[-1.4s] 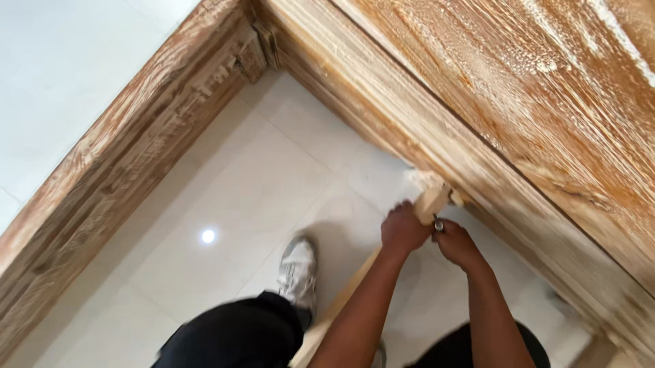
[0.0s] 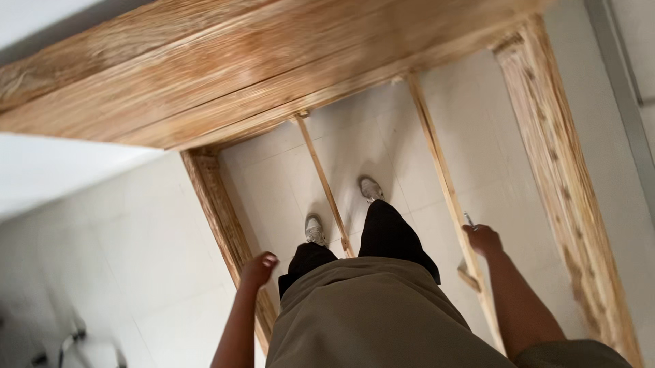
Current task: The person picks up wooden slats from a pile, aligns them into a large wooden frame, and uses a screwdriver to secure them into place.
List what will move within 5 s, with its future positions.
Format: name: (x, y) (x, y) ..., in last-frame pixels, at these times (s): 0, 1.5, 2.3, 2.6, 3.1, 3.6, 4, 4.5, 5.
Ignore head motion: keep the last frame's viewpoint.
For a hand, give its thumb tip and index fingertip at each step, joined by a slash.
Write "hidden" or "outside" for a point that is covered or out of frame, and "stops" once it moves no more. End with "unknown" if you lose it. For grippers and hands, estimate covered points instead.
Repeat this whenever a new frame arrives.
screwdriver with flag-pattern handle: (469, 220) outside outside outside outside outside outside stops
left hand: (281, 268)/(278, 262) outside/(541, 361) outside outside outside outside outside outside outside
right hand: (461, 226)/(468, 233) outside outside outside outside outside outside outside outside

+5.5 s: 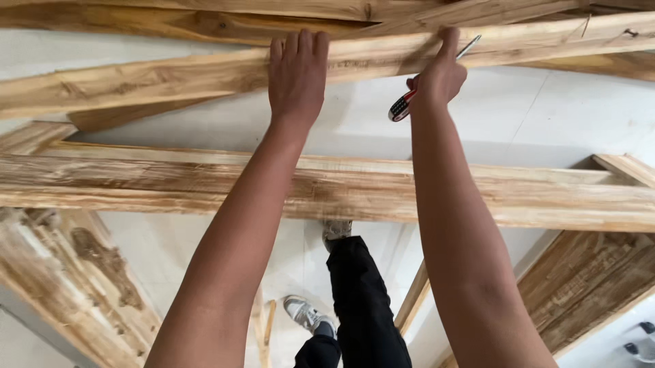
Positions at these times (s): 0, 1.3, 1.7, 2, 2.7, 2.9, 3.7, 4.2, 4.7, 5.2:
screwdriver with flag-pattern handle: (409, 100) outside outside outside outside outside outside outside outside outside
pale wooden slat: (379, 56) outside outside outside outside outside outside outside outside outside
left hand: (308, 59)/(323, 31) outside outside outside outside outside outside outside outside outside
right hand: (442, 29)/(429, 59) outside outside outside outside outside outside outside outside outside

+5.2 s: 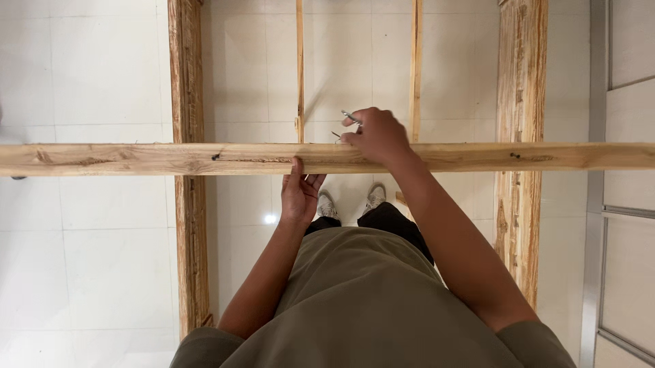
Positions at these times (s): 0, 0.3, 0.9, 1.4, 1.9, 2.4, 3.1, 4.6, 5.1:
screwdriver with flag-pattern handle: (353, 120) (345, 131) (437, 186) (452, 237) (455, 171) (457, 114) (394, 9) (403, 7) (408, 9)
pale wooden slat: (353, 157) (341, 163) (321, 151) (316, 136) (317, 84) (342, 2) outside outside outside
left hand: (294, 160)/(298, 152) (301, 163)/(304, 156) (284, 153)/(287, 150) (264, 137)/(266, 134) (263, 85)/(263, 86) outside/(291, 7) outside outside outside
right hand: (351, 134)/(350, 127) (342, 145)/(343, 147) (424, 205)/(422, 183) (431, 198)/(429, 197) (419, 178)/(416, 184) (449, 114)/(464, 118) outside outside outside

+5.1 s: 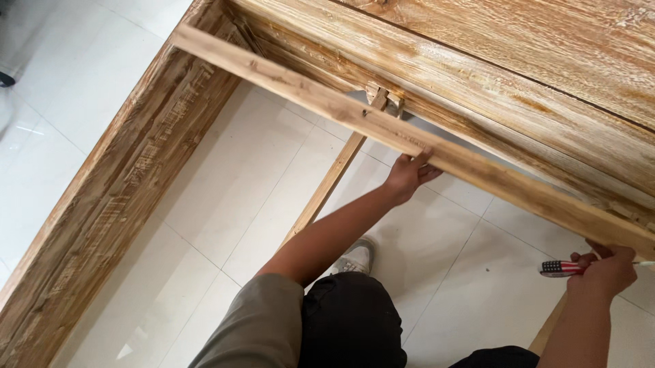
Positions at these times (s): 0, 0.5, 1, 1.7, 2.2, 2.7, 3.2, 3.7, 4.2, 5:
screwdriver with flag-pattern handle: (568, 268) (569, 287) (574, 278) (577, 261) (588, 245) (580, 249) (573, 253) (548, 251) (534, 270) (559, 303)
pale wooden slat: (481, 172) (469, 203) (497, 159) (500, 157) (500, 153) (517, 163) (515, 161) (504, 158) (489, 190) (476, 230)
left hand: (431, 148)/(430, 147) (413, 180)/(415, 182) (442, 131)/(444, 134) (444, 127)/(443, 132) (441, 124)/(441, 132) (449, 151)/(446, 151) (432, 123)/(432, 131) (431, 123)/(430, 129) (411, 151)/(414, 155) (396, 190)/(400, 196)
right hand: (607, 251)/(603, 249) (608, 272)/(606, 277) (606, 246)/(599, 246) (578, 228)/(605, 218) (573, 225)/(603, 217) (579, 231)/(613, 234) (596, 222)/(599, 223) (595, 220)/(595, 215) (584, 238)/(581, 241) (502, 259)/(521, 244)

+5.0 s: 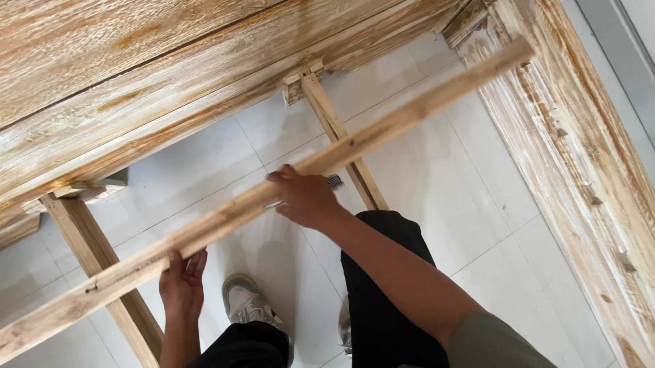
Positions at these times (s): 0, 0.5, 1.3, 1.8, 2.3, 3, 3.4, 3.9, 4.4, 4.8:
screwdriver with flag-pattern handle: (327, 183) (319, 186) (270, 207) (251, 221) (301, 217) (310, 215) (309, 213) outside outside outside
pale wooden slat: (241, 210) (239, 220) (191, 276) (181, 270) (223, 239) (237, 224) (231, 231) (306, 220) stops
left hand: (173, 251)/(186, 247) (174, 260)/(180, 260) (136, 337)/(147, 327) (162, 305)/(155, 301) (163, 280)/(179, 268) (177, 265)/(187, 257) (173, 262)/(198, 264) outside outside outside
right hand: (275, 204)/(274, 179) (296, 205)/(276, 195) (256, 231)/(224, 232) (203, 260)/(192, 239) (265, 244)/(253, 213) (269, 233)/(253, 206) (246, 236)/(249, 200) (357, 350)/(349, 319) outside outside

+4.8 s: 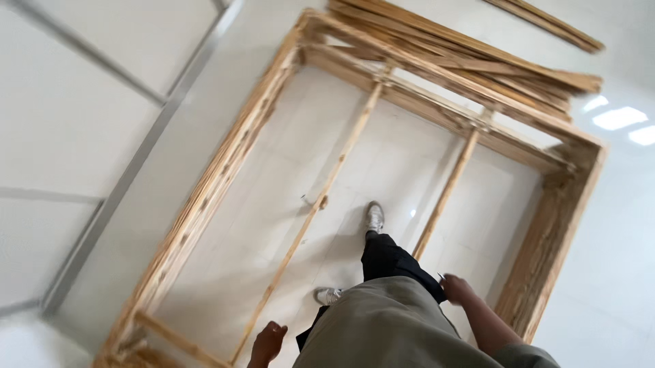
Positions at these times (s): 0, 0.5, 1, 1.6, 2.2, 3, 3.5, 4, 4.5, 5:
screwdriver with flag-pattern handle: (443, 279) (481, 239) (487, 197) (503, 103) (505, 80) (515, 85) (488, 122) (498, 90) (493, 101) (488, 95)
golden-orange wooden slat: (481, 86) (481, 86) (481, 86) (481, 86) (481, 86) (481, 86) (481, 86) (481, 86) (481, 86) (462, 79)
left hand: (286, 326)/(280, 334) (363, 177)/(355, 185) (385, 126)/(371, 141) (413, 37)/(404, 46) (390, 49)/(380, 57) (428, 37)/(418, 48) (404, 62)/(399, 65) (417, 59)/(416, 60) (420, 75)/(424, 65) (416, 70)/(420, 61)
right hand: (440, 281)/(438, 284) (481, 238)/(474, 242) (485, 196)/(479, 197) (497, 98)/(493, 101) (501, 74)/(495, 78) (497, 75)/(493, 75) (498, 123)/(487, 115) (498, 91)/(489, 91) (472, 98)/(478, 92) (473, 91)/(473, 86)

